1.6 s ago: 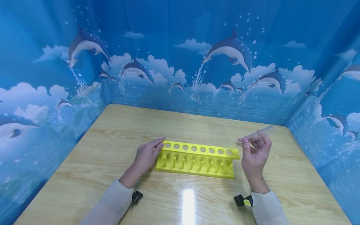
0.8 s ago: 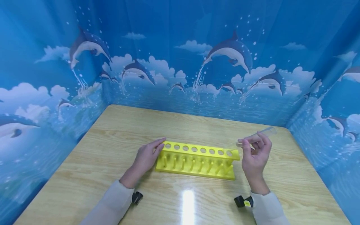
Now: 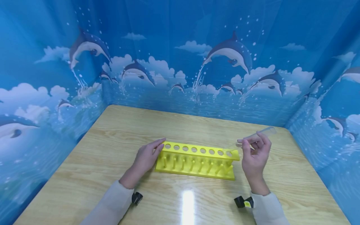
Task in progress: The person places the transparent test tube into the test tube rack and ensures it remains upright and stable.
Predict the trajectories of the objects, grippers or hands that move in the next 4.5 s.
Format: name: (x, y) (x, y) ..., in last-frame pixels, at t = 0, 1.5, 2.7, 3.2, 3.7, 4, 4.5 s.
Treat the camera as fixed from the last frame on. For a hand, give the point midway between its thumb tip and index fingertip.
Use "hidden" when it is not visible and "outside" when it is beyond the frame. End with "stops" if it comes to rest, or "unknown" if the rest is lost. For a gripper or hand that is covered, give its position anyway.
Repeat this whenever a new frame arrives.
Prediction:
transparent test tube: (255, 137) (252, 138) (248, 138) (246, 139) stops

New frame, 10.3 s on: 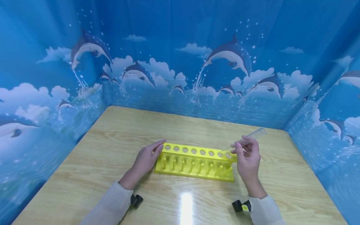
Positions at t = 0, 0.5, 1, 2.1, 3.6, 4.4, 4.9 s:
transparent test tube: (243, 141) (241, 141) (239, 141) (233, 141) (231, 144) (229, 145) (228, 146)
right hand: (240, 140) (238, 140) (236, 139) (229, 142) stops

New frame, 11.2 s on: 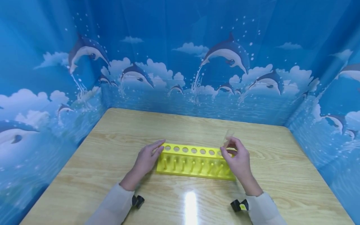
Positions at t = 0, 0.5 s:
right hand: (223, 143) (231, 140)

